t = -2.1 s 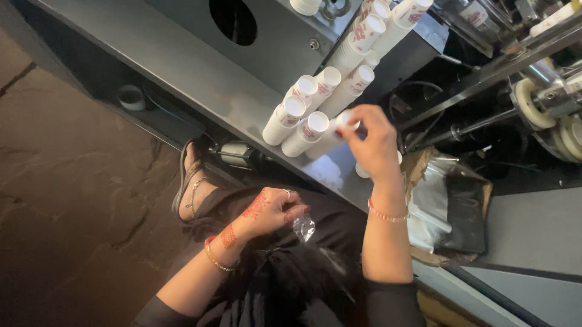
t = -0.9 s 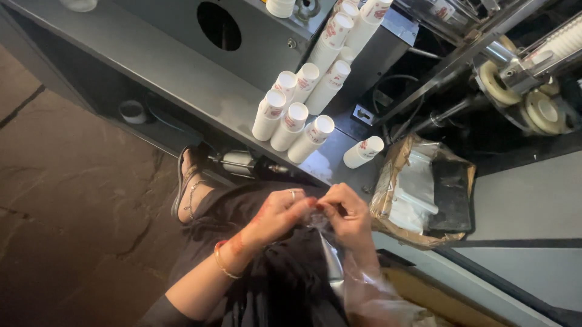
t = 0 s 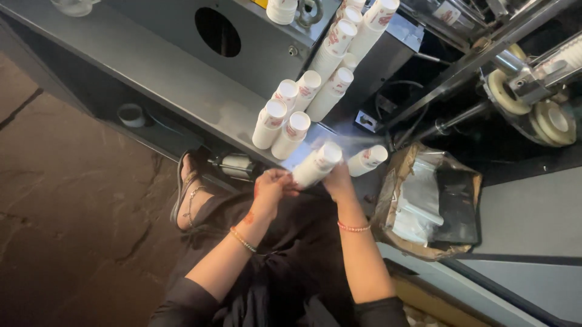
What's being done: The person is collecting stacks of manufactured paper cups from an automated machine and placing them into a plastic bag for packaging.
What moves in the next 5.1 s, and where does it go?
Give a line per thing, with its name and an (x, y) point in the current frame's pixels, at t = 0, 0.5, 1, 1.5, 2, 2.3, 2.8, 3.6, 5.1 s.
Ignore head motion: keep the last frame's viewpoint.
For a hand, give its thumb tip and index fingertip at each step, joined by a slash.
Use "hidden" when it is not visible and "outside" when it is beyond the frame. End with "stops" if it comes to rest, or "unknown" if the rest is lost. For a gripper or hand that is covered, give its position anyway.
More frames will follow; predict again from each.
stack of white paper cups: (316, 165) (303, 257) (291, 282) outside hidden hidden hidden hidden hidden
clear plastic sleeve bag: (329, 153) (303, 247) (291, 278) outside hidden hidden hidden hidden hidden
clear plastic sleeve bag: hidden hidden hidden hidden (403, 208) (405, 209) (336, 258) (301, 238) (309, 240)
left hand: (291, 175)/(290, 175) (301, 188)/(305, 190) (317, 264)/(313, 242) (394, 259)/(381, 247) (366, 307)/(361, 298) (347, 282)/(343, 279) (343, 262)/(342, 238) (298, 209)/(286, 210) (301, 219)/(305, 209)
right hand: (321, 164)/(316, 151) (309, 209)/(304, 207) (328, 258)/(323, 252) (322, 214)/(306, 220) (406, 192)/(407, 189) (414, 190)/(417, 191) (336, 251)/(333, 248) (346, 131)/(342, 129) (318, 227)/(318, 230)

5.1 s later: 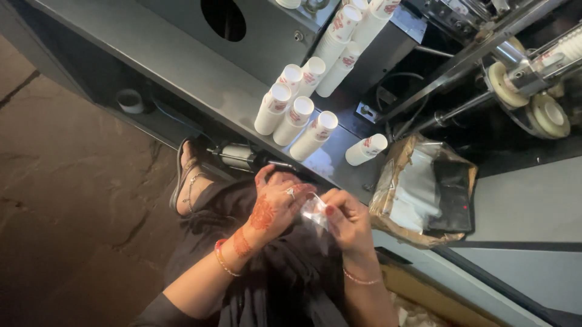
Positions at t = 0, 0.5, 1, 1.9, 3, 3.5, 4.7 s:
stack of white paper cups: (314, 135) (314, 135) (323, 135) (311, 239) hidden hidden hidden
clear plastic sleeve bag: (316, 218) (322, 223) (403, 98) (315, 234) hidden hidden hidden
clear plastic sleeve bag: hidden hidden hidden hidden hidden (402, 198) (312, 211)
left hand: (309, 197)/(313, 187) (322, 217)/(313, 214) (315, 129)/(317, 131) (324, 220)/(326, 199) (379, 306)/(375, 297) (331, 241)/(325, 237) (299, 183)/(295, 184)
right hand: (325, 206)/(325, 209) (316, 192)/(316, 194) (343, 115)/(340, 114) (346, 185)/(345, 184) (340, 198)/(334, 198) (410, 180)/(415, 181) (330, 210)/(325, 209)

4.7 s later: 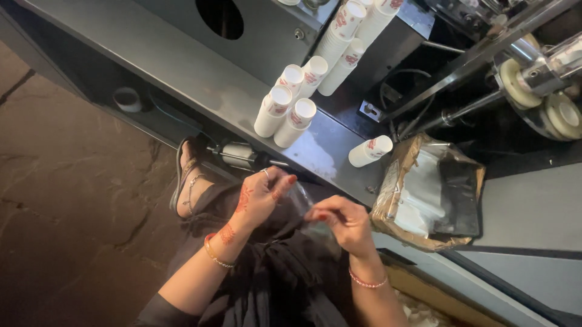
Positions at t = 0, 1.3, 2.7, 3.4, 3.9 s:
stack of white paper cups: (311, 75) (311, 75) (325, 133) (306, 235) (308, 265)
clear plastic sleeve bag: (307, 211) (316, 229) (420, 105) (305, 226) (304, 259)
left hand: (294, 182)/(290, 183) (309, 212)/(313, 205) (318, 130)/(320, 130) (309, 171)/(310, 165) (334, 243)/(321, 219)
right hand: (326, 210)/(321, 209) (335, 145)/(344, 139) (343, 117)/(343, 117) (312, 189)/(310, 187) (337, 233)/(337, 230)

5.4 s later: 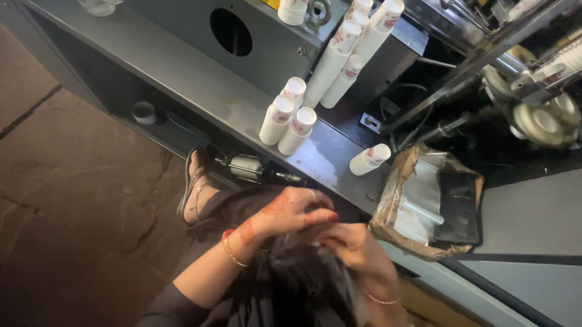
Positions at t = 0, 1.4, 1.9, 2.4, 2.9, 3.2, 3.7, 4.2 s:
stack of white paper cups: (341, 82) (323, 135) (316, 139) (316, 139) (316, 139) (321, 155) (308, 245) (317, 275)
clear plastic sleeve bag: (327, 259) (309, 254) (315, 222) (326, 250) (367, 166) (360, 136) (307, 241) (315, 276)
left hand: (329, 216)/(327, 209) (303, 219)/(297, 216) (305, 202)/(310, 193) (311, 210)/(302, 217) (321, 141)/(325, 140) (300, 156)/(301, 157) (313, 175)/(316, 171) (339, 260)/(334, 231)
right hand: (330, 235)/(323, 231) (335, 132)/(350, 127) (310, 208)/(311, 189) (315, 206)/(317, 208) (350, 121)/(350, 123) (334, 137)/(328, 143) (318, 195)/(316, 192) (352, 253)/(346, 246)

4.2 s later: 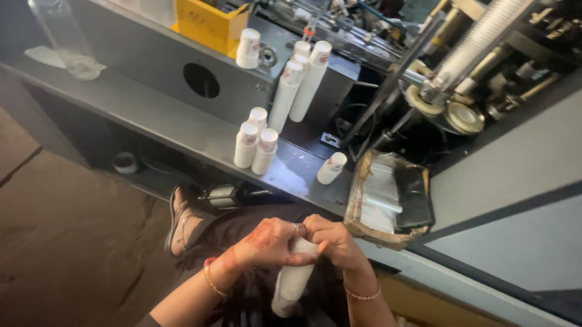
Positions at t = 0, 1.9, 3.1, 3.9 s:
long stack of white paper cups: (482, 38) hidden (285, 154) (265, 136)
left hand: (311, 257)/(306, 234) (256, 137)/(263, 148) (279, 198)/(271, 185) (279, 177)/(278, 191)

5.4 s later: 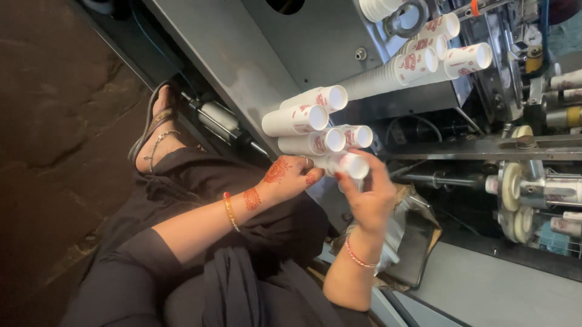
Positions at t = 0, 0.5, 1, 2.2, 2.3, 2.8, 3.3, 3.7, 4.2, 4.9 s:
long stack of white paper cups: (340, 164) (359, 134) stops
tall stack of white paper cups: (389, 75) (399, 71) (400, 127) (357, 167) (357, 166) (358, 164) (343, 159) (378, 154) stops
short stack of white paper cups: (363, 180) (363, 180) (363, 180) (363, 180) (363, 180) (363, 180) (363, 180) (328, 180) (342, 160) (337, 160)
left hand: (322, 173)/(306, 178) (314, 184)/(302, 185) (325, 174)/(317, 174) (306, 166)/(294, 168) (309, 166)/(298, 168) (322, 171)/(307, 175) (338, 172)/(319, 181) (346, 151)/(339, 143) (335, 145)/(332, 139) (322, 168)/(310, 178)
right hand: (343, 171)/(363, 152) (413, 59)/(440, 49) (407, 120)/(441, 106) (338, 174)/(363, 157) (337, 173)/(361, 157) (334, 171)/(356, 156) (374, 192)/(404, 184) (331, 190)/(354, 175) (322, 168)/(347, 153) (339, 170)/(362, 152)

